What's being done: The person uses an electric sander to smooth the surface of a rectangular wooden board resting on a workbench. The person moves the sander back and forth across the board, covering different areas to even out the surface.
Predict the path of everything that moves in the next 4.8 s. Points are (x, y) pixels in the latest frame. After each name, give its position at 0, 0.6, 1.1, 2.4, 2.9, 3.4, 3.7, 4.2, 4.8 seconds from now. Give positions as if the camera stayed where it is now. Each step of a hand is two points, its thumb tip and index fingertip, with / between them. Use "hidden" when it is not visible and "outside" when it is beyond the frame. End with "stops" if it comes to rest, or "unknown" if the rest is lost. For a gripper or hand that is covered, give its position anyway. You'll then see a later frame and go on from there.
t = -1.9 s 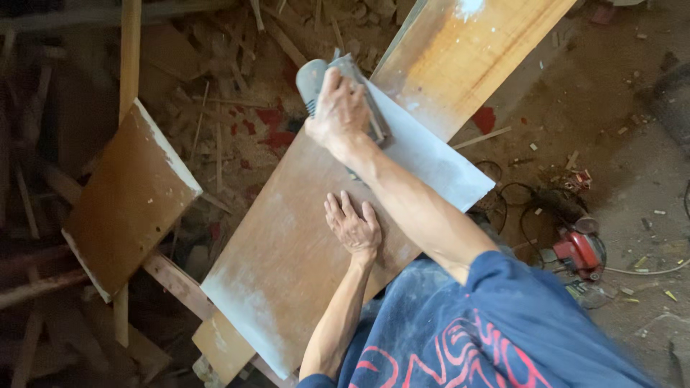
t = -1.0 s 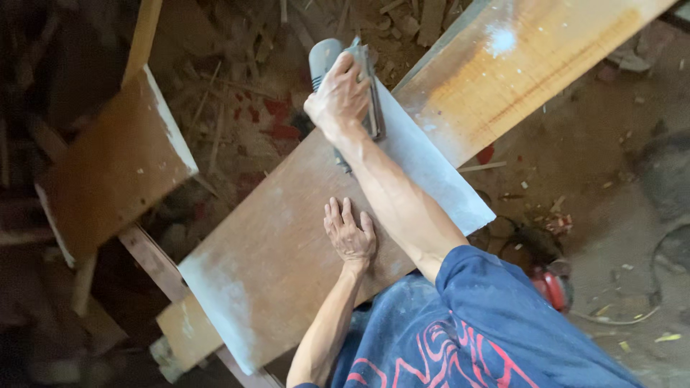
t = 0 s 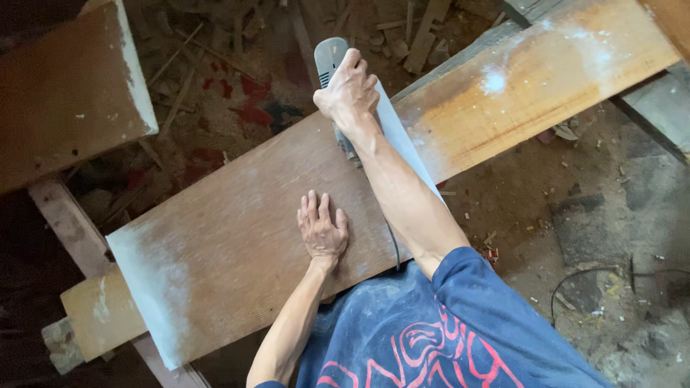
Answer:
grey-green electric sander: (339, 88) (357, 92) (365, 105) (352, 105) (356, 101) (349, 101) (347, 100) stops
left hand: (340, 212)/(324, 194) (340, 216)/(325, 199) (334, 220)/(319, 202) (331, 224)/(315, 206) (332, 226)/(317, 209) (333, 223)/(318, 206) (334, 224)/(319, 207) (327, 217)/(311, 200) (323, 217)/(307, 200)
right hand: (331, 95)/(357, 54) (343, 100)/(375, 58) (330, 117)/(364, 72) (318, 122)/(346, 77) (325, 114)/(352, 71) (320, 115)/(348, 67) (317, 111)/(346, 64) (330, 110)/(356, 70) (317, 111)/(349, 72)

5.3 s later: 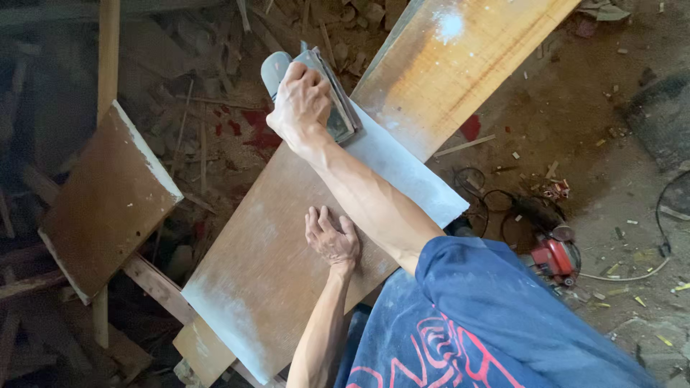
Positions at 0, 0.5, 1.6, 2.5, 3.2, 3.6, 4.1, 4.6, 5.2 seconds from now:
grey-green electric sander: (313, 95) (367, 151) (381, 100) (430, 187) (439, 195) (460, 224) (401, 184) (448, 215) (455, 228)
left hand: (345, 219)/(323, 207) (348, 216)/(328, 203) (363, 200)/(342, 187) (404, 161)/(400, 154) (401, 164)/(395, 162) (429, 201)/(423, 197) (360, 154)/(357, 153) (412, 191)/(410, 186) (426, 202)/(423, 197)
right hand: (281, 116)/(303, 67) (349, 173)/(366, 141) (360, 103)/(368, 71) (423, 231)/(434, 183) (445, 243)/(447, 198) (466, 278)/(470, 232) (416, 239)/(412, 189) (455, 271)/(458, 223) (460, 280)/(464, 233)

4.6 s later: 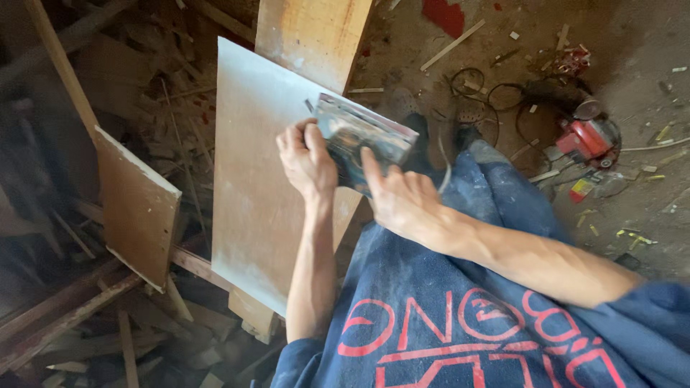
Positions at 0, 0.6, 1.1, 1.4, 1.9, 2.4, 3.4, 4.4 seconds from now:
grey-green electric sander: (359, 140) (367, 153) (373, 141) (335, 130) (365, 142) (350, 144) (368, 146) (372, 159)
left hand: (310, 128)/(312, 123) (322, 136)/(325, 130) (329, 130)/(333, 125) (285, 113)/(289, 107) (316, 125)/(320, 120) (302, 128)/(306, 124) (322, 129)/(326, 127) (327, 142)/(331, 141)
right hand: (381, 197)/(372, 147) (388, 205)/(381, 155) (390, 205)/(389, 149) (361, 187)/(349, 134) (379, 202)/(377, 147) (370, 200)/(363, 147) (387, 206)/(384, 148) (393, 213)/(387, 160)

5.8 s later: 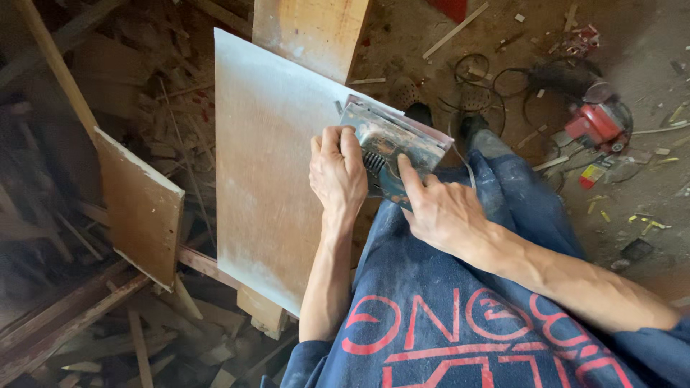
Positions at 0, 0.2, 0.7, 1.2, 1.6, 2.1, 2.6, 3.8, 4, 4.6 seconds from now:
grey-green electric sander: (389, 148) (363, 139) (371, 141) (388, 149) (391, 152) (404, 162) (396, 145) (345, 116) (312, 105) (300, 111)
left hand: (346, 132)/(349, 131) (313, 123)/(316, 120) (321, 126)/(324, 123) (343, 133)/(344, 135) (344, 141)/(347, 142) (358, 141)/(362, 143) (351, 128)/(355, 130) (291, 93)/(299, 96) (253, 82)/(263, 83) (235, 89)/(250, 90)
right hand: (406, 210)/(404, 152) (384, 198)/(377, 145) (387, 199)/(384, 145) (408, 213)/(405, 154) (412, 217)/(407, 159) (421, 219)/(419, 161) (411, 207)/(412, 147) (367, 173)/(358, 116) (338, 156)/(325, 103) (326, 156)/(311, 110)

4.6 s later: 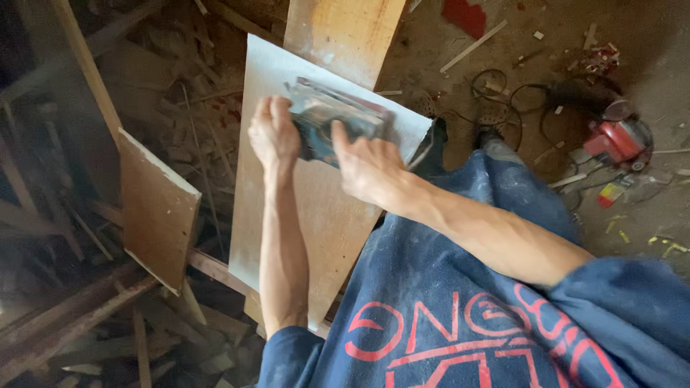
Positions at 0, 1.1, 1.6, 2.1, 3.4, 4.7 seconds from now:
grey-green electric sander: (334, 123) (314, 100) (273, 91) (297, 137) (248, 93) (296, 121)
left hand: (275, 97)/(287, 100) (270, 64)/(281, 72) (218, 57)/(233, 62) (246, 108)/(264, 116) (309, 176)/(290, 178) (314, 172)/(294, 174)
right hand: (358, 166)/(347, 122) (314, 150)/(328, 92) (270, 140)/(280, 78) (313, 182)/(307, 121) (262, 93)/(221, 71) (312, 108)/(278, 103)

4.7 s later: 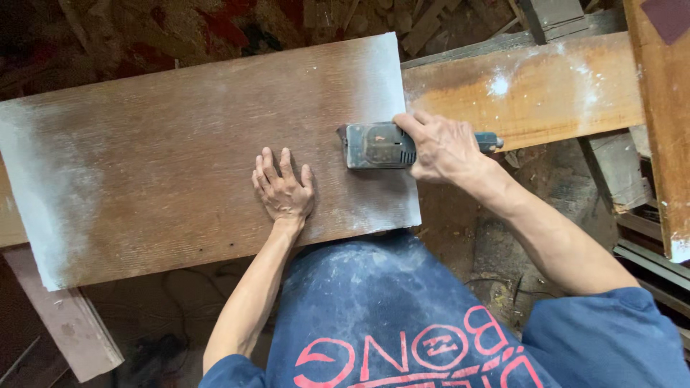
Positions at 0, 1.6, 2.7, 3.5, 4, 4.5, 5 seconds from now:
grey-green electric sander: (394, 145) hidden (384, 31) (359, 108) (380, 47) (373, 31) (366, 83)
left hand: (307, 167)/(285, 150) (305, 171)/(283, 152) (304, 174)/(282, 156) (303, 177)/(281, 158) stops

